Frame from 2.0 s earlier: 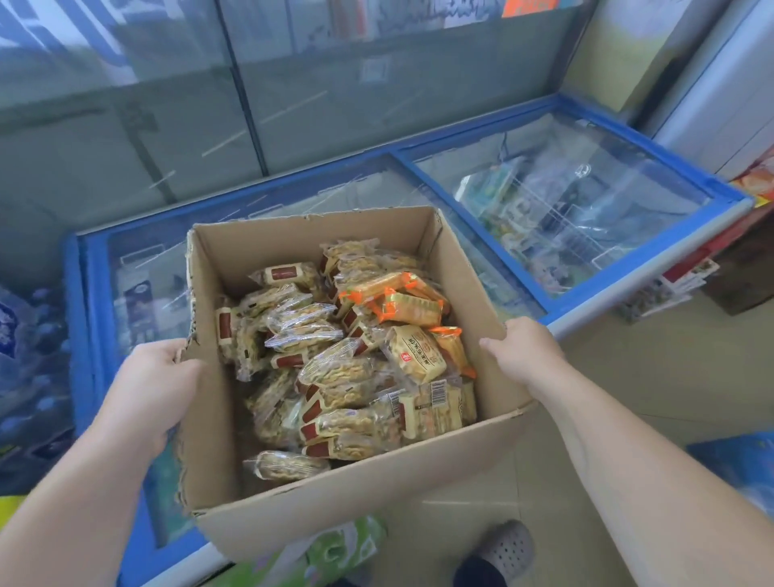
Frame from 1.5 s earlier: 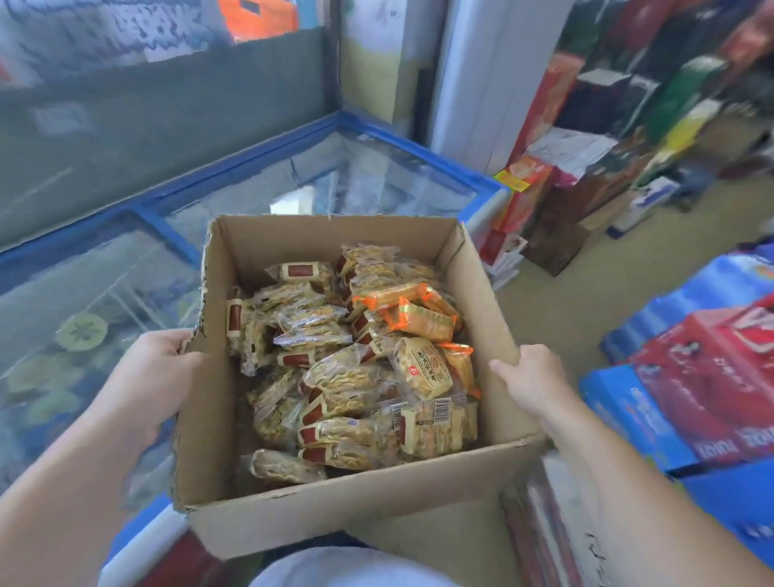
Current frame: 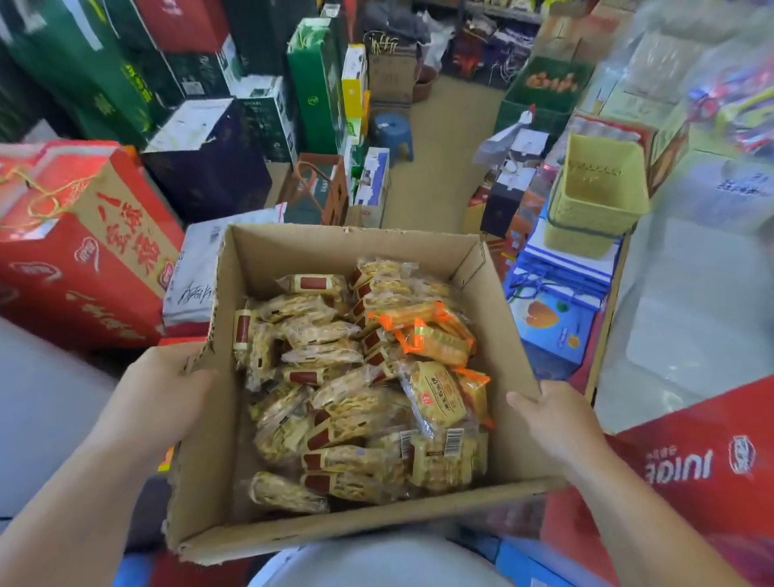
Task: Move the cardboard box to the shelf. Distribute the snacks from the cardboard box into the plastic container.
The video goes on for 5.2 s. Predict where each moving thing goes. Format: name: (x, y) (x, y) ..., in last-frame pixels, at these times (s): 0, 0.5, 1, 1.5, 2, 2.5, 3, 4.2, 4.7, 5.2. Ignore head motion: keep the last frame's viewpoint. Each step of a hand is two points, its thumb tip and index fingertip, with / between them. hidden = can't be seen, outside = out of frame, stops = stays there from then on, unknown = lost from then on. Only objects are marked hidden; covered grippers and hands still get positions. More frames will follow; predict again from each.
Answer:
open cardboard box of snacks: (365, 385) (388, 219) (417, 142) (469, 95) (532, 72) (579, 98) (597, 106) stops
bunch of orange snack packets: (463, 369) (463, 369) (463, 369) (463, 369) (463, 369) (463, 369) (463, 369) (463, 369) (607, 118) (621, 108)
left hand: (217, 378)/(231, 378) (297, 190)/(304, 194) (352, 104)/(356, 101) (416, 56)/(414, 50) (502, 31)/(510, 31) (577, 53)/(578, 53) (614, 70)/(618, 76) (583, 73)/(582, 87) (582, 75)/(583, 88) (608, 84)/(620, 94)
right hand: (509, 391)/(536, 412) (490, 238)/(502, 246) (495, 157)/(505, 166) (535, 106)/(545, 118) (561, 99)/(554, 99) (580, 127)/(573, 121) (583, 117)/(578, 107) (581, 121)/(635, 111) (604, 118)/(636, 107) (625, 102)/(662, 93)

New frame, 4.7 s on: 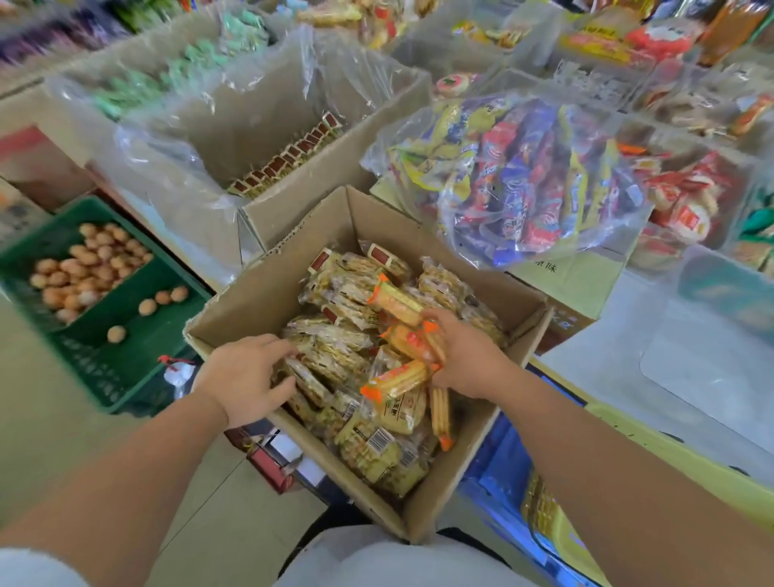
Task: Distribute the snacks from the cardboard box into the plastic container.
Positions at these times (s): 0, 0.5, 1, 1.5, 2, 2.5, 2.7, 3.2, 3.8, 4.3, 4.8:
bunch of orange snack packets: (420, 366) (439, 354) (512, 362) (555, 451) (699, 544) (650, 544) (654, 552) (641, 542) stops
bunch of orange snack packets: (397, 307) (397, 307) (419, 329) (427, 329) (446, 326) (639, 482) (686, 504) (627, 512) (608, 497) stops
left hand: (295, 374)/(294, 354) (418, 386)/(387, 326) (405, 364)/(433, 295) (418, 358)/(442, 319) (453, 366)/(439, 311) (630, 525)/(624, 462) (660, 542)/(681, 482) (617, 531)/(627, 479) (627, 533)/(622, 484) (313, 360)/(304, 308) (315, 376)/(320, 320)
right hand: (433, 380)/(422, 310) (433, 342)/(447, 280) (513, 361)/(543, 308) (549, 447)/(610, 419) (693, 537)/(732, 497) (663, 558)/(661, 499) (679, 559)/(672, 504) outside (686, 534)/(708, 521) (413, 408)/(423, 377) (332, 386)/(326, 314)

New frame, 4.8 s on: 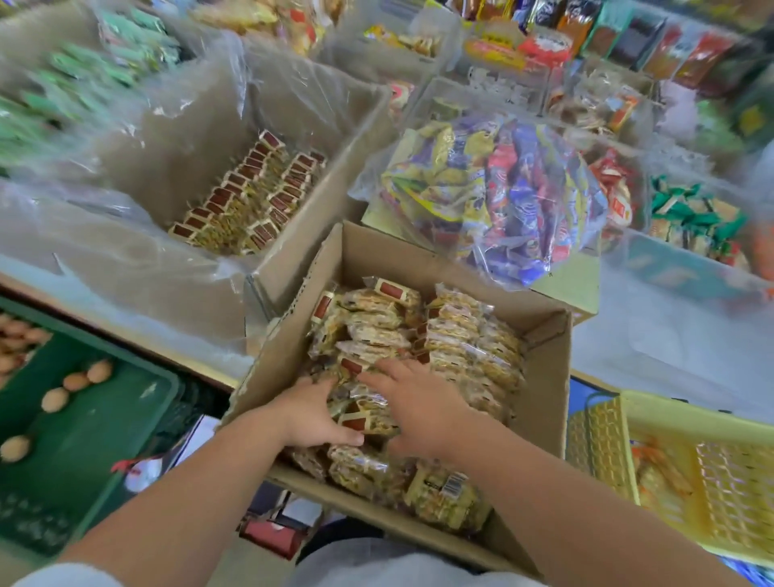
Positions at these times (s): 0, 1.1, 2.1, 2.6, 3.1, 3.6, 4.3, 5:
clear packets of round crackers: (375, 381) (491, 382) (503, 376) stops
clear packets of round crackers: hidden (349, 394) (405, 396) (474, 463) (450, 453) (453, 447) (468, 505) (468, 505)
clear packets of round crackers: hidden hidden hidden hidden (352, 457) (352, 457) (346, 452) (443, 428)
left hand: (366, 438)/(334, 370) (362, 433)/(333, 359) (403, 436)/(417, 362) (361, 411)/(334, 415) (365, 444)/(343, 409) (364, 442)/(348, 432) (352, 417)/(344, 431) (346, 445)/(322, 437)
right hand: (389, 444)/(360, 368) (482, 385)/(531, 328) (397, 446)/(419, 330) (491, 505)/(485, 435) (431, 512)/(453, 412) (446, 451)/(456, 410) (339, 473)/(365, 421) (461, 425)/(467, 393)

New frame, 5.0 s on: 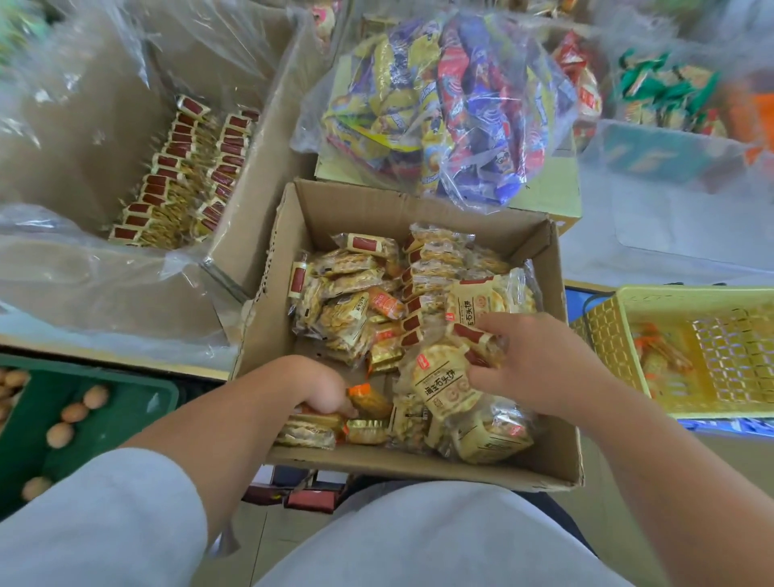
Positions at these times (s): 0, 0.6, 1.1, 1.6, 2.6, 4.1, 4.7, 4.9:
clear packets of round crackers: (450, 369) (439, 382) (442, 383) (471, 350) (429, 391) hidden hidden hidden
bunch of orange snack packets: (366, 399) (368, 393) (375, 402) (363, 387) (258, 386) (242, 391) (275, 369) (365, 335)
bunch of orange snack packets: hidden hidden hidden hidden (383, 354) (367, 364) (421, 304) (573, 281)
left hand: (359, 408)/(334, 405) (400, 397)/(377, 372) (391, 435)/(389, 412) (368, 404)/(375, 383) (269, 372)/(249, 354) (242, 373)/(226, 357) (282, 354)/(264, 335) (391, 319)/(374, 289)
right hand: (467, 364)/(467, 330) (452, 378)/(459, 328) (454, 379)/(460, 338) (490, 353)/(500, 322) (381, 378)/(372, 314) (372, 395)/(356, 344) (399, 341)/(405, 286) (586, 315)/(581, 257)

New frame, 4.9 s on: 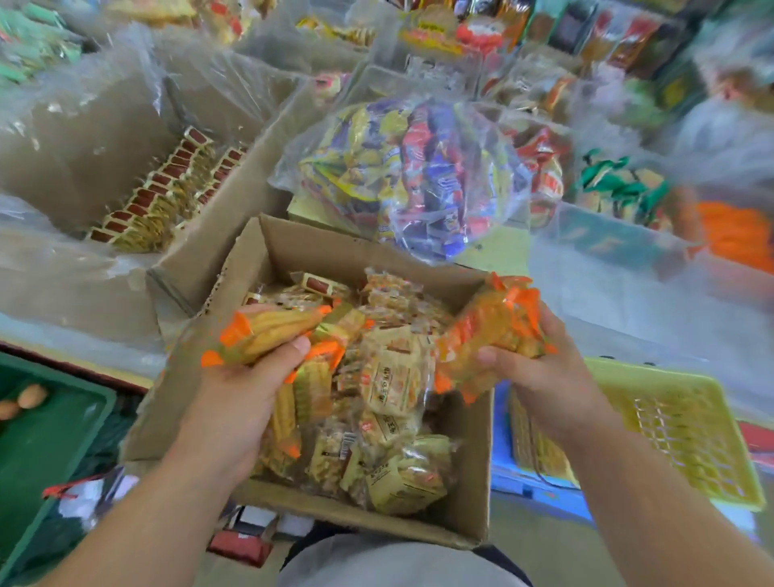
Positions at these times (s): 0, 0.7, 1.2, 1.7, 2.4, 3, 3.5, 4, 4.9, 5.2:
bunch of orange snack packets: (288, 357) (596, 415) (620, 411) (586, 416) stops
bunch of orange snack packets: (493, 335) (595, 442) (602, 445) (631, 452) stops
bunch of clear cracker packets: (294, 300) (294, 300) (294, 300) (294, 300) (294, 300) (308, 312) (310, 316) (286, 354) (294, 423) (294, 423)
left hand: (306, 343)/(298, 313) (638, 418)/(625, 395) (642, 422)/(637, 404) (632, 431)/(615, 395) (327, 354)/(298, 305) (308, 349)/(308, 297) (298, 342)/(313, 307) (262, 399)/(269, 323) (305, 353)/(300, 356) (314, 395)/(296, 381)
right hand: (472, 360)/(484, 310) (634, 466)/(614, 418) (666, 455)/(646, 422) (614, 437)/(598, 404) (364, 392)/(362, 359) (353, 385)/(358, 355) (352, 384)/(360, 356) (337, 319)/(340, 296) (334, 327)/(331, 320) (343, 338)/(334, 332)

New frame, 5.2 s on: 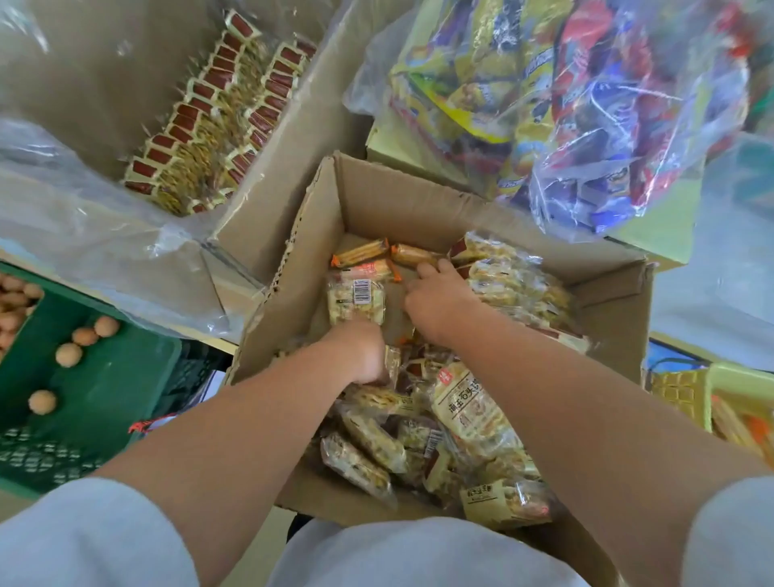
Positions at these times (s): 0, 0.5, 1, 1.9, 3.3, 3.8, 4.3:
bunch of orange snack packets: (381, 260) (381, 260) (389, 257) (397, 270) (589, 389) outside outside
left hand: (386, 374)/(363, 353) (385, 374)/(375, 361) (381, 265)/(375, 249) (392, 296)/(374, 286) (538, 368)/(552, 324) outside outside/(737, 407)
right hand: (421, 311)/(408, 300) (422, 316)/(415, 307) (398, 304)/(405, 267) (402, 320)/(408, 286) (538, 427)/(559, 335) outside outside

